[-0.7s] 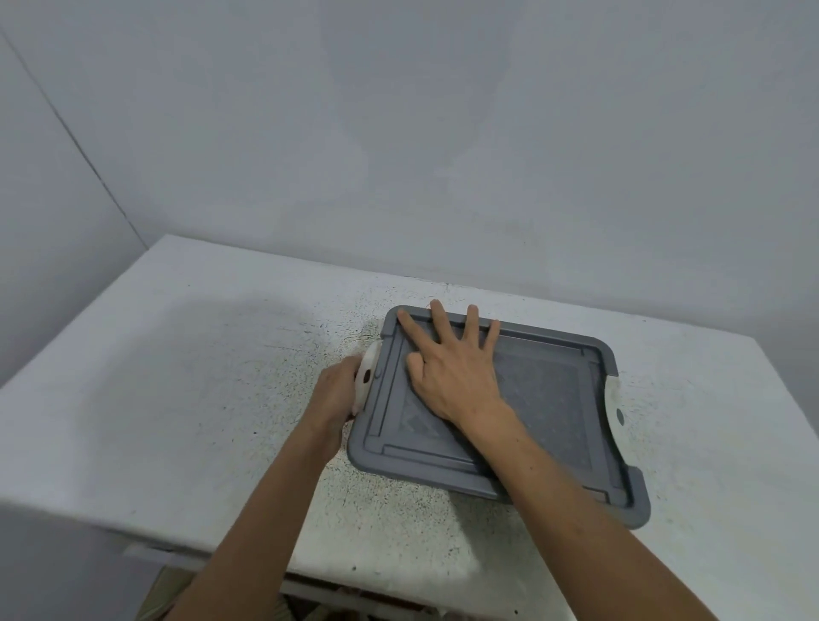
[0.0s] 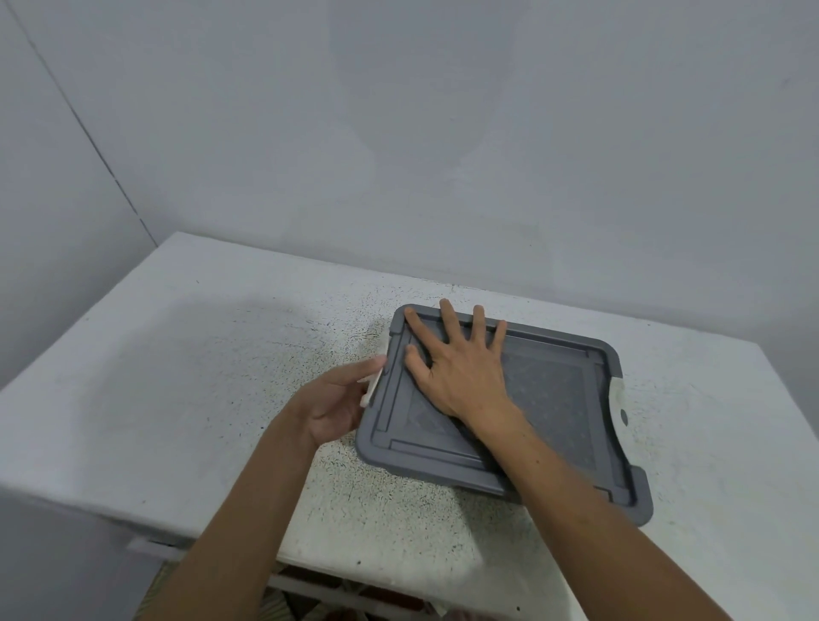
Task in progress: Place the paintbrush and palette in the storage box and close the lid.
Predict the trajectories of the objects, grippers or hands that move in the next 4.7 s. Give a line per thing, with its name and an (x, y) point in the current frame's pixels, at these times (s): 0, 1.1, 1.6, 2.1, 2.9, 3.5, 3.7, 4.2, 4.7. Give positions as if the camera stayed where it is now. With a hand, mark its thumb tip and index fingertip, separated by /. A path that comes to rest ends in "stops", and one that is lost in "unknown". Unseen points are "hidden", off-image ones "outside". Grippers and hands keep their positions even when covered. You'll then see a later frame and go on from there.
storage box with gray lid: (503, 408) (502, 405) (502, 405) (502, 405) (502, 405) (500, 404) (500, 400) (498, 324) (499, 278)
left hand: (390, 361)/(405, 369) (471, 383)/(457, 328) (480, 397)/(466, 331) (481, 392)/(466, 332) (463, 444)/(435, 400) (457, 484)/(427, 426) (457, 477)/(428, 418) (461, 376)/(437, 336) (474, 313)/(452, 281)
right hand: (409, 344)/(411, 301) (512, 388)/(515, 334) (512, 393)/(519, 339) (512, 395)/(520, 341) (516, 462)/(526, 399) (512, 496)/(540, 445) (512, 487)/(540, 437) (504, 383)/(528, 350) (509, 319)/(527, 289)

